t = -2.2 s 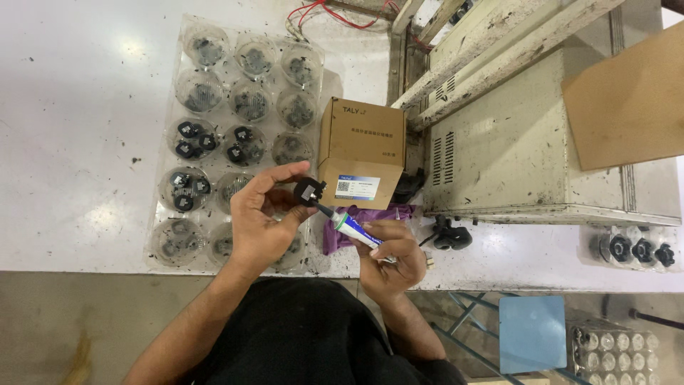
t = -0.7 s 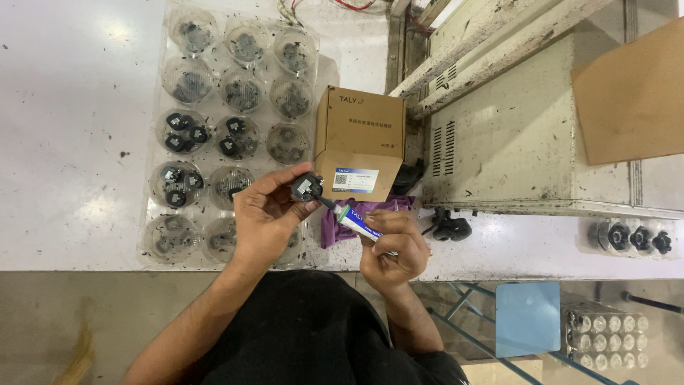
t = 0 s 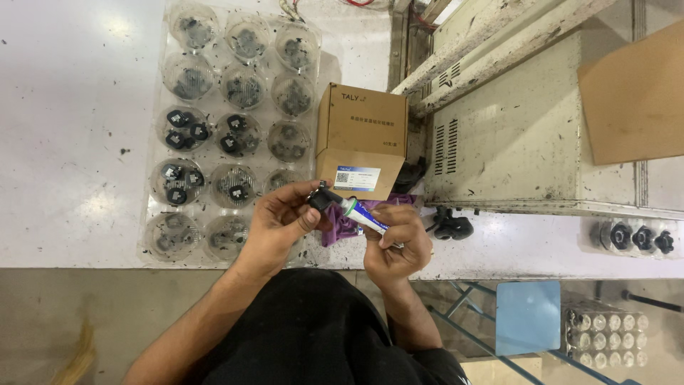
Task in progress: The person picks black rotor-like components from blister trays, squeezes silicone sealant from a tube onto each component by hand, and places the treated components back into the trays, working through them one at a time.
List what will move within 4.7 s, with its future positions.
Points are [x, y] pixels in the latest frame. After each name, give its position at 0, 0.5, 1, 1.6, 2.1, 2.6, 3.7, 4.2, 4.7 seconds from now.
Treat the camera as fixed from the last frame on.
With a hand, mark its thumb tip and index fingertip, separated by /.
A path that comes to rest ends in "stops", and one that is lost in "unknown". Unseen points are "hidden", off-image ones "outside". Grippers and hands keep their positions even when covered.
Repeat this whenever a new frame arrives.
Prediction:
small black component with white label: [321, 198] [315, 198] [236, 127] [253, 141] stops
white and blue sealant tube with nozzle: [366, 217] [362, 217] [387, 221] [376, 251] [395, 298] [424, 301] [411, 230] stops
small rolled-up empty tube: hidden hidden [362, 225] [362, 225] [362, 225] [367, 228] [409, 243] [375, 305] [384, 304]
left hand: [318, 213]/[324, 186] [308, 209]/[322, 185] [242, 145]/[227, 125] [255, 153]/[253, 135] [294, 181]/[301, 171] [357, 233]/[351, 225] [367, 233]/[373, 221] [346, 293]/[360, 269] [296, 282]/[306, 264]
right hand: [363, 217]/[384, 240] [360, 216]/[382, 238] [379, 223]/[401, 238] [367, 254]/[383, 273] [389, 298]/[399, 319] [426, 303]/[436, 322] [409, 241]/[424, 236] [340, 296]/[346, 284] [374, 288]/[365, 286]

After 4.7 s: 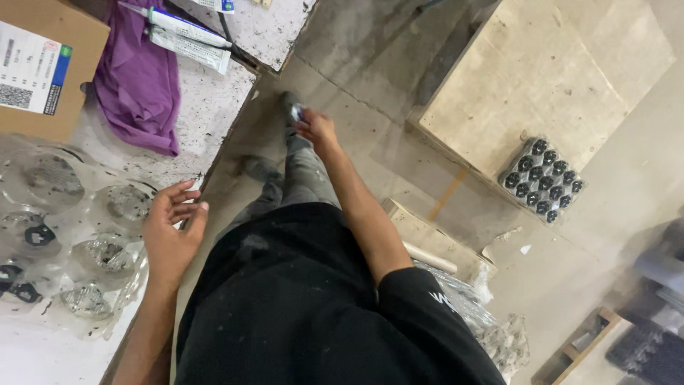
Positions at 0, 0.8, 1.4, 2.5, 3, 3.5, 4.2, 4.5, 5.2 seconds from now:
white and blue sealant tube with nozzle: [217, 3] [217, 3] outside [190, 82] [189, 100] [191, 98] [214, 99] [206, 100] [210, 110]
purple cloth: [137, 80] [137, 80] [151, 74] [147, 60] [148, 65] [131, 45] [100, 32] [122, 51] [142, 71]
left hand: [204, 205]/[189, 183] [159, 141]/[128, 107] [152, 123]/[145, 116] [150, 114]/[157, 97] [153, 112]/[152, 107] [150, 102]/[150, 103] [153, 90]/[141, 87] [142, 98]/[137, 95] [141, 101]/[143, 99]
right hand: [298, 95]/[293, 104] [234, 54]/[238, 45] [212, 1]/outside [194, 95]/[168, 66] [195, 112]/[169, 86] [197, 85]/[185, 70] [204, 85]/[199, 72] [223, 111]/[212, 109] [215, 111]/[224, 123]

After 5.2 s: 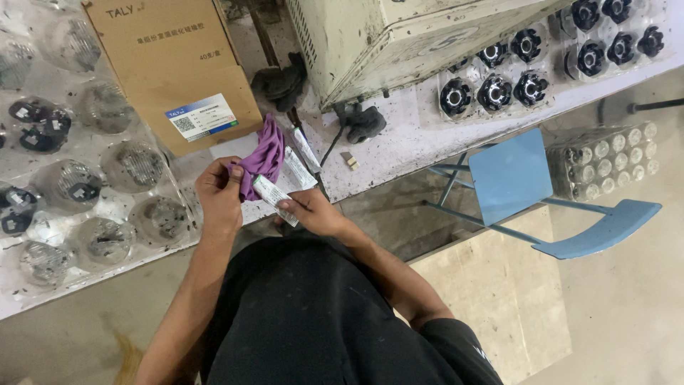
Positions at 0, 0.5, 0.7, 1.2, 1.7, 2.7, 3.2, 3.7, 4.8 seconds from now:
white and blue sealant tube with nozzle: [274, 197] [272, 199] [274, 197] [278, 197] [273, 196] [269, 194] [278, 188] stops
left hand: [239, 165]/[242, 165] [244, 166]/[246, 166] [247, 166]/[250, 165] [247, 162]/[250, 162] [246, 160]/[247, 159] [240, 155]/[240, 153] [251, 155]/[253, 154] [250, 150]/[251, 147] [259, 141]/[262, 139]
right hand: [280, 204]/[277, 211] [274, 216]/[269, 219] [271, 213]/[276, 223] [279, 197]/[275, 213] [280, 195]/[270, 214] [288, 212]/[277, 221] [283, 207]/[288, 219] [298, 218]/[293, 185] [290, 211]/[289, 211]

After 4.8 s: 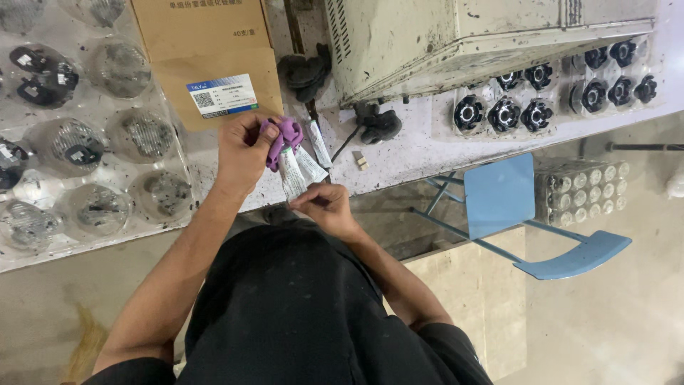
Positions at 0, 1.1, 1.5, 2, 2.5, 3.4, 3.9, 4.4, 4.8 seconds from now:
white and blue sealant tube with nozzle: [291, 174] [293, 154] [299, 156] [297, 163] [302, 160] [293, 169] [300, 148] [286, 138] [279, 148]
purple cloth: [284, 139] [282, 125] [287, 126] [283, 133] [291, 132] [286, 144] [274, 129] [262, 130] [257, 139]
left hand: [276, 127]/[279, 126] [279, 113]/[284, 114] [284, 114]/[288, 116] [278, 113]/[282, 118] [287, 119]/[291, 121] [280, 125]/[285, 130] [261, 116]/[263, 119] [252, 128]/[251, 124] [245, 140]/[238, 134]
right hand: [296, 203]/[296, 202] [293, 174]/[314, 175] [306, 177]/[318, 177] [305, 196]/[298, 189] [306, 185]/[306, 182] [308, 196]/[295, 195] [313, 169]/[322, 137] [292, 147]/[295, 135] [287, 154]/[286, 141]

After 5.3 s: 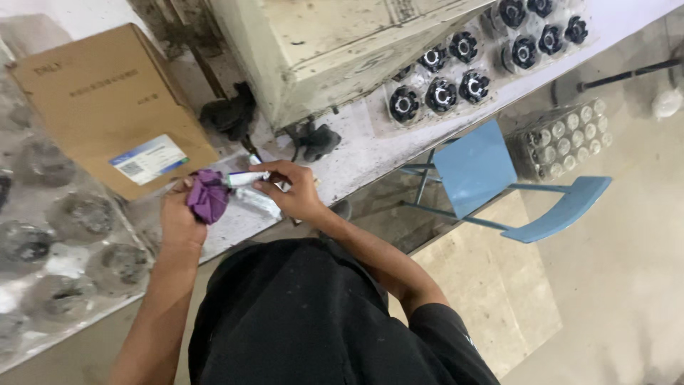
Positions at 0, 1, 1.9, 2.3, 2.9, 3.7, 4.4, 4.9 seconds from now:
white and blue sealant tube with nozzle: [247, 179] [447, 117] [445, 69] [436, 72] [439, 75] [448, 72] [488, 69] [501, 76]
purple cloth: [208, 196] [244, 169] [214, 181] [218, 180] [264, 158] [280, 159] stops
black round rotor with metal center: [404, 105] [404, 105] [404, 105] [404, 105] [404, 105] [410, 110] [487, 70] [494, 44]
left hand: [192, 182]/[190, 181] [410, 150]/[414, 133] [212, 215]/[218, 219] [209, 213]/[225, 226] [281, 158]/[261, 181] [428, 115]/[406, 115] [493, 95]/[454, 58] [478, 51]/[478, 28]
right hand: [257, 185]/[254, 168] [461, 122]/[452, 121] [458, 70]/[458, 77] [449, 73]/[449, 80] [452, 75]/[454, 82] [462, 76]/[451, 68] [500, 73]/[492, 61] [510, 83]/[520, 68]

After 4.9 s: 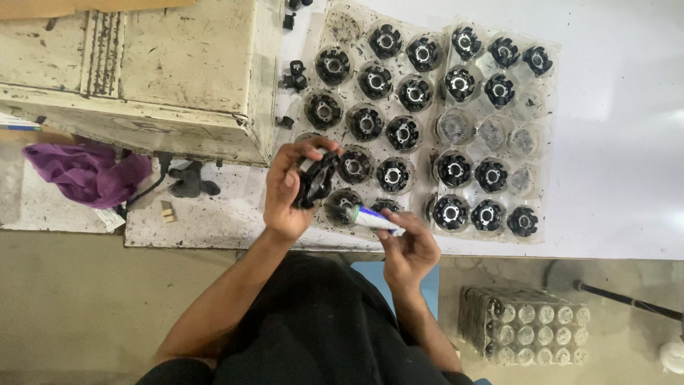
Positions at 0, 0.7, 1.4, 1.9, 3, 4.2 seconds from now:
white and blue sealant tube with nozzle: [373, 219] [370, 199] [368, 202] [369, 203] [373, 207] [399, 204]
black round rotor with metal center: [316, 179] [320, 165] [323, 171] [320, 171] [317, 181] [307, 202]
left hand: [291, 176]/[318, 157] [302, 156]/[323, 142] [310, 164]/[327, 149] [300, 162]/[322, 147] [287, 165]/[314, 155] [313, 192]/[311, 182]
right hand: [381, 230]/[391, 221] [377, 209]/[389, 201] [383, 210]/[385, 202] [382, 211]/[388, 205] [379, 213]/[392, 213] [412, 213]/[411, 205]

